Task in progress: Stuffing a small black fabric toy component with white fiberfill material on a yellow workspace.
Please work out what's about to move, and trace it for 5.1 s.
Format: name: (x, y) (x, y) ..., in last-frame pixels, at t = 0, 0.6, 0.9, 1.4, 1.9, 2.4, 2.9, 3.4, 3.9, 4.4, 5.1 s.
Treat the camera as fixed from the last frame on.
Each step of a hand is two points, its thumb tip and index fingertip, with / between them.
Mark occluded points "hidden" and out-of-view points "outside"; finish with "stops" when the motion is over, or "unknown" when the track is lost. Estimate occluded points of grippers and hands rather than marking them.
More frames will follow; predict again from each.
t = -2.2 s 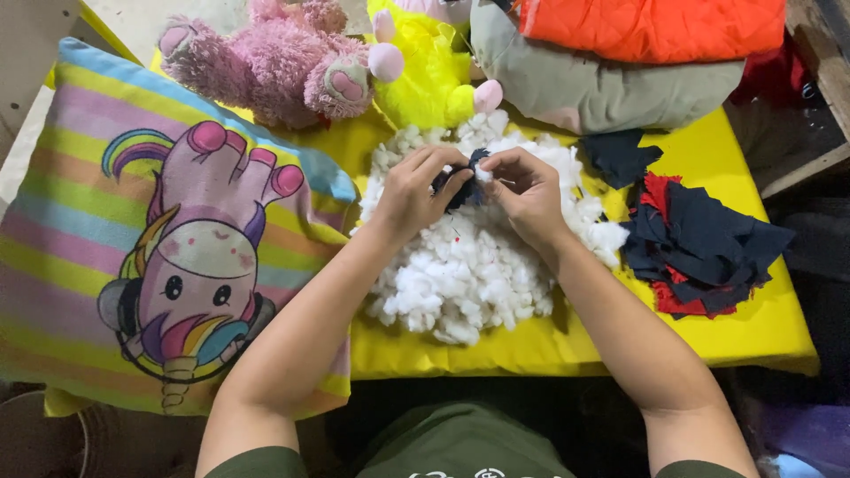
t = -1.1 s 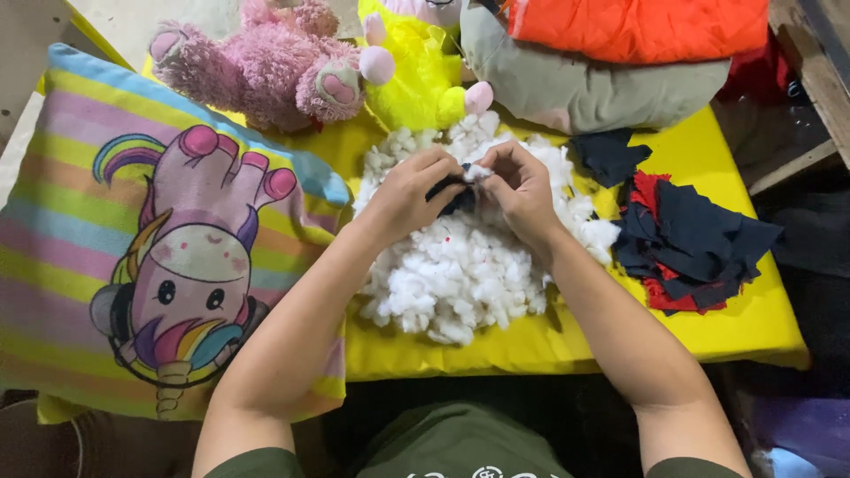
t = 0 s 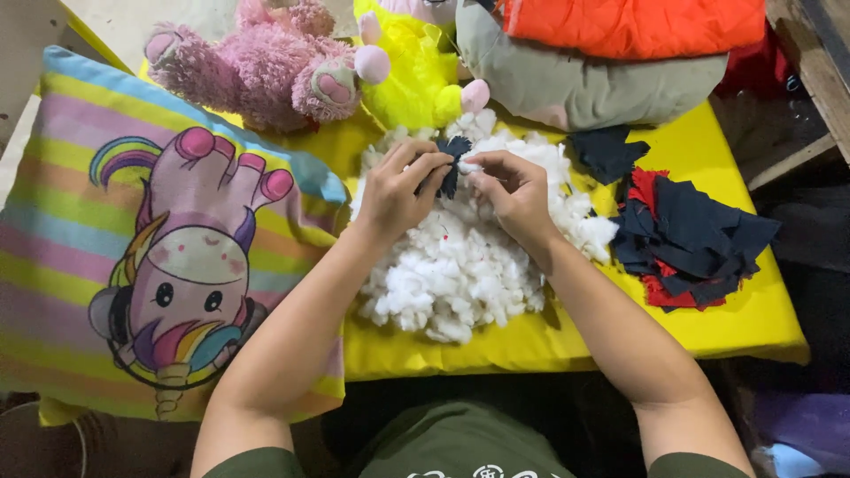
small black fabric toy piece: (448, 169) (450, 177) (448, 179) (463, 174) (466, 176) (449, 177) (439, 178) (441, 188) stops
left hand: (445, 159)/(449, 161) (452, 165)/(455, 166) (451, 165)/(453, 168) (462, 176)/(467, 166) (460, 175)/(470, 164) (449, 166)/(455, 164) (447, 165)/(449, 144) (448, 165)/(451, 163) (447, 162)/(446, 160) stops
right hand: (472, 173)/(467, 161) (466, 173)/(463, 160) (466, 180)/(459, 173) (469, 171)/(465, 164) (470, 163)/(476, 164) (456, 184)/(458, 166) (460, 179)/(456, 173) (456, 187)/(445, 182) (458, 184)/(446, 181) (446, 189)/(454, 185) (449, 190)/(452, 186)

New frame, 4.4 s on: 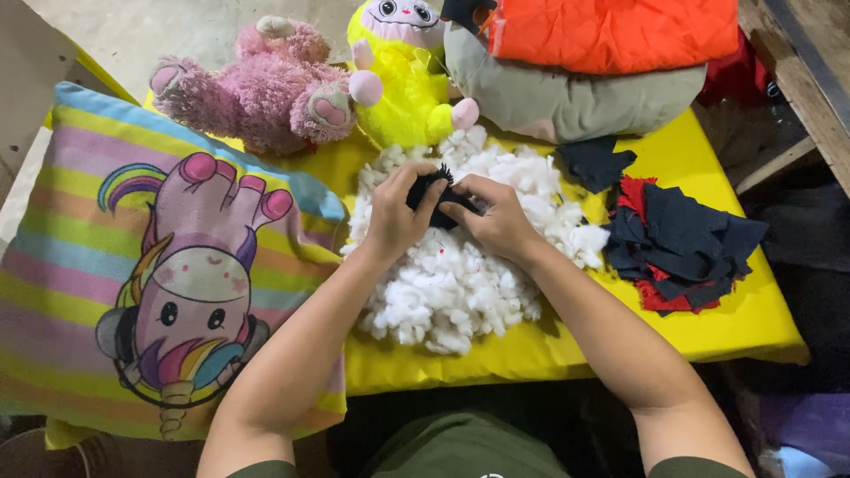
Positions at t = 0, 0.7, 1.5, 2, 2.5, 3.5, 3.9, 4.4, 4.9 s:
left hand: (441, 178)/(436, 174) (440, 181)/(435, 176) (439, 178)/(432, 173) (434, 176)/(443, 171) (423, 179)/(444, 195) (422, 180)/(440, 191) stops
right hand: (441, 202)/(448, 198) (443, 203)/(446, 199) (451, 194)/(456, 190) (447, 194)/(456, 194) (447, 192)/(451, 190) (447, 200)/(451, 197) (450, 194)/(451, 191) (443, 198)/(451, 192) (455, 187)/(459, 183)

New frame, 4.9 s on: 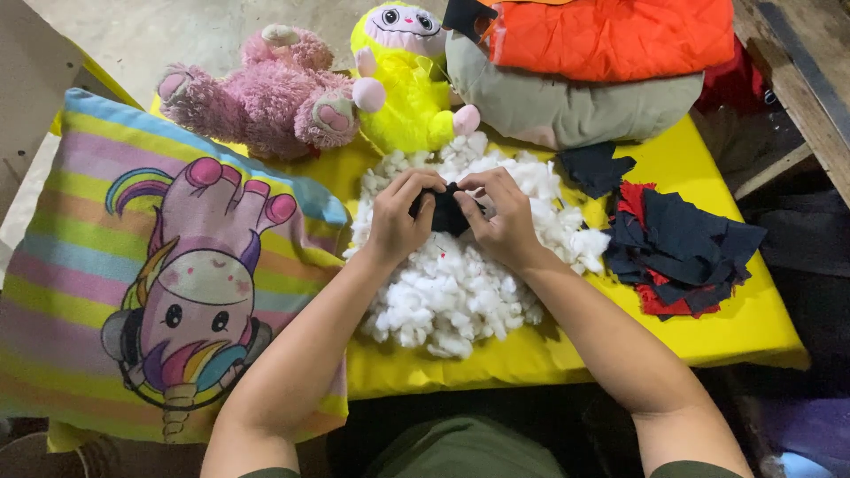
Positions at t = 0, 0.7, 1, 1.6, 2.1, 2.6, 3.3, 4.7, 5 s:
small black fabric toy piece: (446, 210) (451, 205) (447, 206) (508, 156) (565, 161) (598, 139) (595, 148) (514, 148) (466, 155)
left hand: (424, 184)/(443, 192) (440, 188)/(450, 188) (425, 183)/(440, 199) (437, 206)/(436, 196) (470, 168)/(466, 164) (478, 174)/(484, 170) (519, 157)/(516, 158) (425, 168)/(431, 163) (415, 152)/(421, 147)
right hand: (457, 192)/(461, 188) (462, 191)/(461, 193) (448, 203)/(452, 200) (525, 152)/(526, 144) (588, 147)/(590, 158) (635, 113)/(629, 138) (614, 133)/(621, 159) (527, 141)/(541, 147) (485, 148)/(490, 163)

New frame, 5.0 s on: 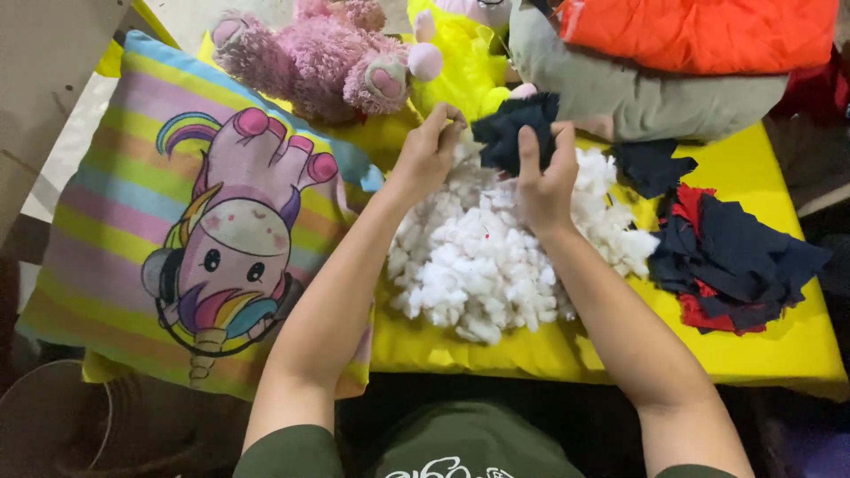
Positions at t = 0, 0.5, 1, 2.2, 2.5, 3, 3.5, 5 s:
small black fabric toy piece: (513, 133) (509, 135) (513, 134) (573, 107) (525, 144) (558, 121) (519, 147) (526, 149)
left hand: (457, 126)/(464, 121) (466, 149)/(474, 141) (459, 151)/(468, 145) (462, 169)/(486, 164) (479, 161)/(484, 144) (470, 152)/(478, 140) (487, 160)/(495, 148) (491, 165)/(493, 153)
right hand: (534, 128)/(536, 144) (517, 136)/(523, 129) (511, 144)/(530, 126) (594, 91)/(603, 99) (534, 133)/(542, 135) (571, 108)/(578, 118) (503, 159)/(531, 151) (515, 155)/(538, 153)

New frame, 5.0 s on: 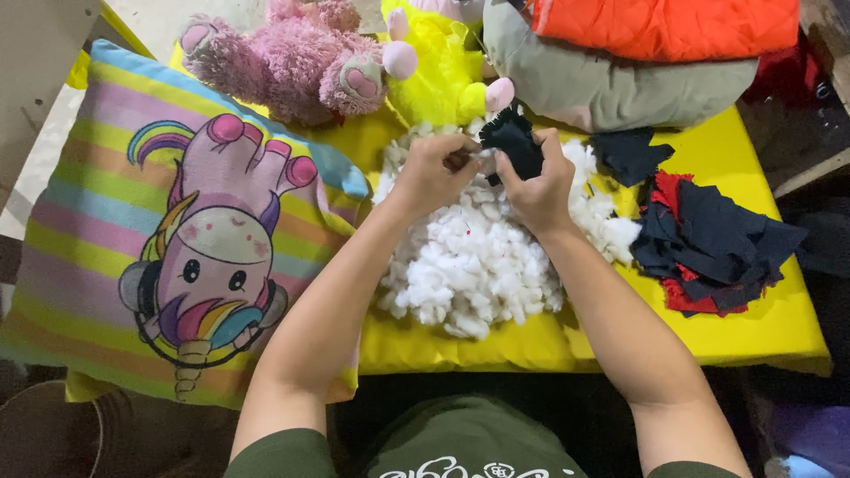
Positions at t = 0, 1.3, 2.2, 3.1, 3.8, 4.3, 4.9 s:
small black fabric toy piece: (511, 145) (518, 137) (500, 143) (494, 162) (479, 157) (472, 132) (466, 138)
white fiberfill tuft: hidden (450, 142) (458, 133) (485, 149) (492, 152) (535, 170) (520, 162)
left hand: (477, 162)/(479, 150) (454, 151)/(468, 136) (454, 134)/(464, 122) (479, 160)/(479, 154) (472, 163)/(485, 141) (467, 143)/(467, 133) (467, 147)/(465, 141)
right hand: (501, 151)/(524, 148) (517, 144)/(532, 140) (500, 156)/(506, 138) (476, 171)/(497, 142) (496, 157)/(492, 143) (513, 144)/(519, 132) (500, 148)/(501, 143)

